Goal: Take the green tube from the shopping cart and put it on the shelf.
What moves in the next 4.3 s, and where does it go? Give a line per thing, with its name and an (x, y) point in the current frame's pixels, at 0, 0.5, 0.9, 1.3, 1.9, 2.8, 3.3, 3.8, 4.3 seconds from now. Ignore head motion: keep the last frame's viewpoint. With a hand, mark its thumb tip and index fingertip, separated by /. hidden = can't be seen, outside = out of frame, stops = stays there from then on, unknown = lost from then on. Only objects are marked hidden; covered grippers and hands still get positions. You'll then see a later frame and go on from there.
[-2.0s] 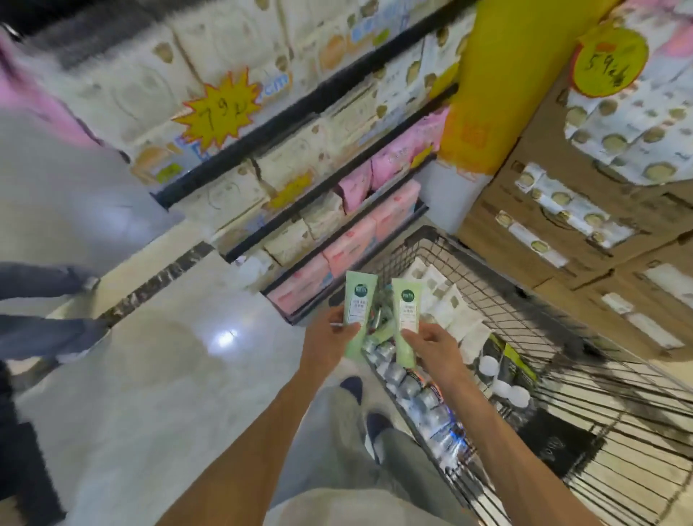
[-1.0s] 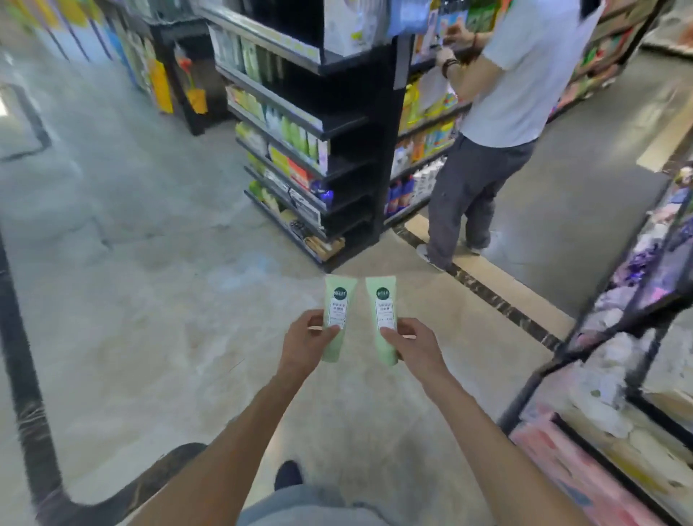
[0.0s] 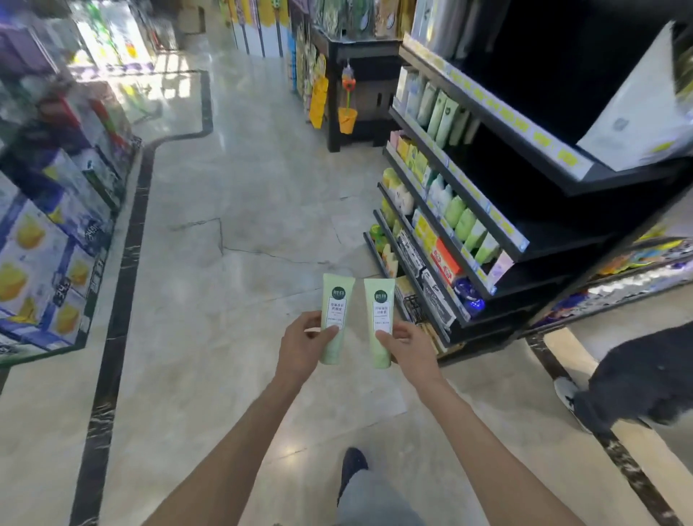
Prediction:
light green tube: (380, 321) (382, 214) (382, 167) (404, 141) (452, 125) (468, 137) (476, 140) (468, 131) (453, 111)
light green tube: (335, 317) (350, 214) (359, 166) (378, 145) (395, 137) (402, 143) (400, 142) (404, 139) (424, 133)
left hand: (334, 327)/(329, 316) (349, 220)/(345, 214) (355, 171)/(354, 168) (373, 150)/(375, 147) (391, 142)/(393, 140) (397, 149)/(401, 146) (396, 148)/(399, 145) (399, 145)/(402, 141) (417, 140)/(425, 138)
right hand: (378, 334)/(386, 326) (382, 231)/(387, 229) (381, 182)/(388, 185) (403, 152)/(408, 157) (453, 130)/(462, 134) (467, 145)/(475, 148) (478, 145)/(486, 148) (465, 140)/(479, 143) (423, 137)/(430, 139)

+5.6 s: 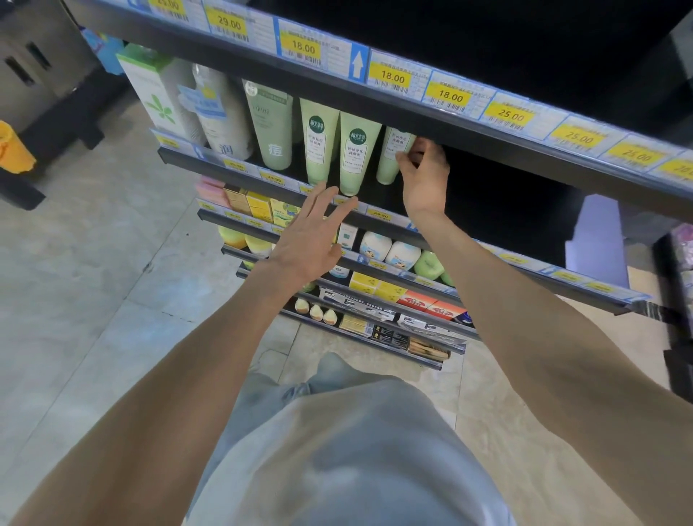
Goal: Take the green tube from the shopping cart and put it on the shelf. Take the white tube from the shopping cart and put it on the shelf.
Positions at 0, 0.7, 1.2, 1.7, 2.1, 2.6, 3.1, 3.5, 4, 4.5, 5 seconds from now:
left hand: (335, 244)/(351, 195) (340, 241)/(351, 192) (342, 248)/(345, 204) (384, 386)/(389, 332) outside/(527, 496) outside outside outside outside outside outside
right hand: (399, 154)/(406, 150) (399, 152)/(408, 146) (402, 208)/(434, 167) (438, 394)/(478, 338) outside outside outside outside outside outside outside

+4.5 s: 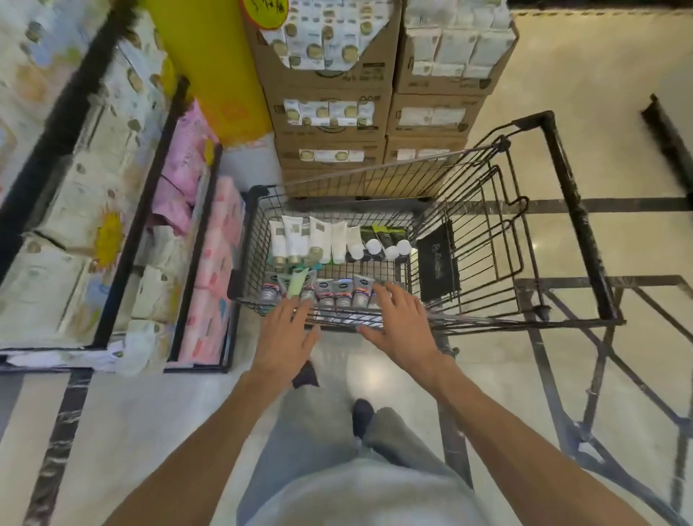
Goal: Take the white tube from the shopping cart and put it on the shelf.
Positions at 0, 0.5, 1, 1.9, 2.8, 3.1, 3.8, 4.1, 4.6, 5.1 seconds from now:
light green tube: (297, 282) (297, 282) (297, 282) (294, 284) (285, 272) (291, 258) (264, 281) (223, 381) outside outside
white tube with gold cap: (319, 239) (319, 239) (319, 239) (319, 239) (322, 240) (331, 246) (305, 245) (258, 320) outside outside
left hand: (315, 325)/(306, 299) (302, 267)/(296, 257) (300, 288)/(292, 278) (298, 280)/(291, 278) (288, 269)/(282, 267) (291, 258)/(285, 255) (273, 288)/(261, 280) (246, 388)/(225, 395) outside outside
right hand: (358, 324)/(376, 285) (344, 263)/(363, 238) (334, 279)/(348, 262) (324, 260)/(331, 259) (320, 241)/(325, 249) (327, 249)/(335, 254) (307, 256)/(313, 246) (276, 338)/(276, 328) outside outside

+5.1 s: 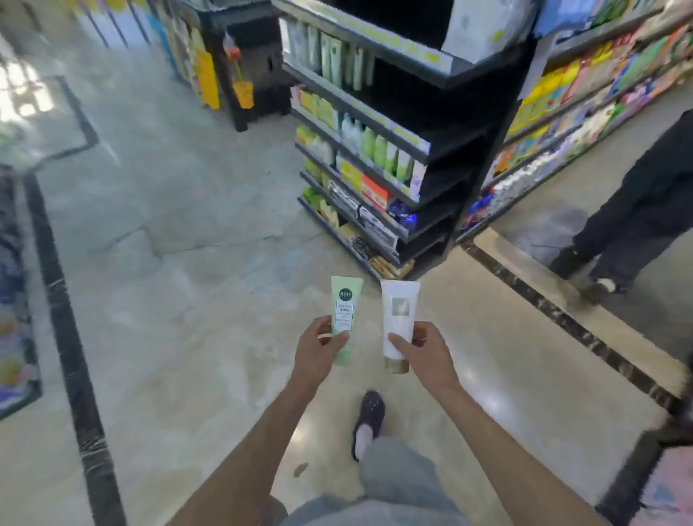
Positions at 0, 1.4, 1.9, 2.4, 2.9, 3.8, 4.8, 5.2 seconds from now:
light green tube: (344, 316) (287, 100) (315, 74) (340, 57) (345, 63) stops
white tube with gold cap: (398, 323) (313, 115) (333, 97) (345, 92) (351, 90) (356, 88) (363, 75) (365, 77)
left hand: (345, 335)/(337, 321) (288, 113)/(292, 116) (318, 87)/(319, 88) (342, 73)/(341, 67) (347, 77)/(343, 70) (347, 85)/(341, 76) (336, 94)/(336, 85) (330, 97)/(335, 86)
right hand: (392, 335)/(405, 327) (306, 119)/(319, 123) (330, 100)/(336, 104) (340, 94)/(352, 99) (348, 94)/(359, 96) (352, 94)/(363, 93) (362, 71)/(373, 77) (358, 88)/(373, 83)

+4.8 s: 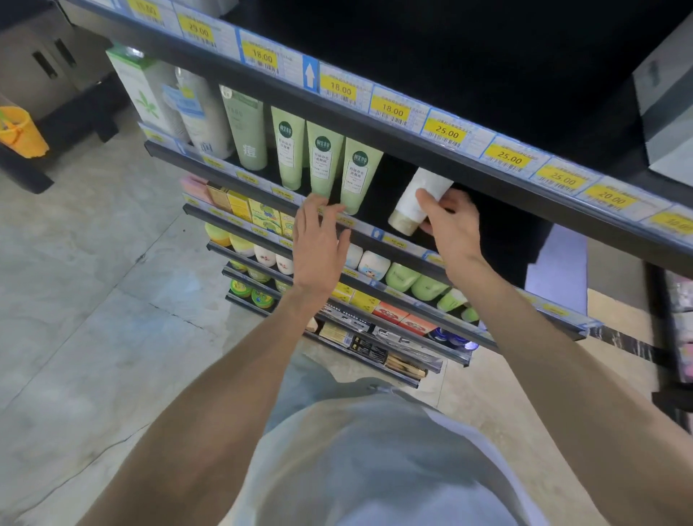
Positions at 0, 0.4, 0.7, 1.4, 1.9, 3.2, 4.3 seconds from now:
white tube with gold cap: (419, 200) (410, 192) (406, 182) (400, 159) (401, 163) (401, 163) hidden
left hand: (344, 230)/(338, 210) (333, 237)/(335, 210) (331, 240)/(335, 210) (331, 241)/(336, 210) (338, 252)/(337, 210) outside outside
right hand: (418, 194)/(430, 193) (396, 213)/(422, 196) (393, 201)/(417, 191) (394, 164)/(416, 154) (392, 213)/(427, 185) outside outside

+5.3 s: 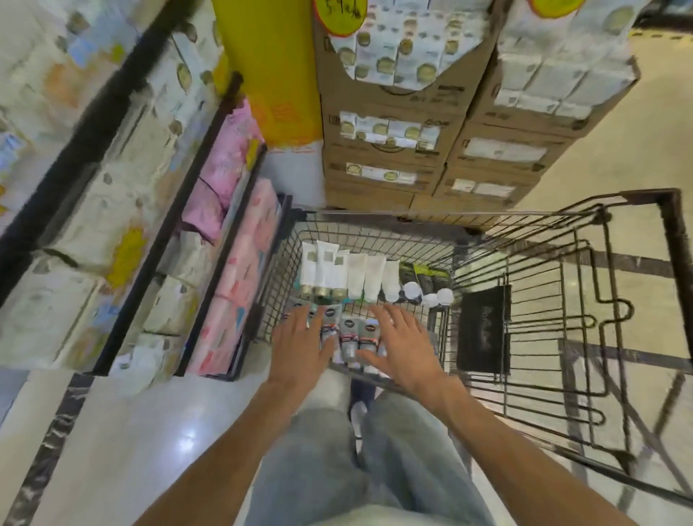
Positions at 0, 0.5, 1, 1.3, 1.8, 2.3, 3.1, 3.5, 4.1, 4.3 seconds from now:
white tube with gold cap: (326, 267) (326, 267) (327, 259) (320, 267) (300, 291) (302, 291) (306, 281) (285, 295) outside outside
white tube with gold cap: (340, 272) (340, 272) (340, 272) (340, 272) (338, 266) (335, 268) (366, 287) (346, 286) (238, 428) outside
left hand: (333, 330)/(320, 301) (335, 282)/(321, 263) (336, 275)/(317, 259) (330, 279)/(310, 265) (311, 303)/(292, 292) (311, 301)/(290, 290) (319, 298)/(300, 282) (303, 312)/(271, 298) outside outside
right hand: (359, 349)/(374, 306) (361, 306)/(379, 287) (361, 316)/(377, 305) (357, 311)/(372, 295) (331, 271)/(351, 263) (330, 278)/(349, 267) (355, 303)/(368, 294) (342, 307)/(355, 287) (253, 464)/(254, 441) outside

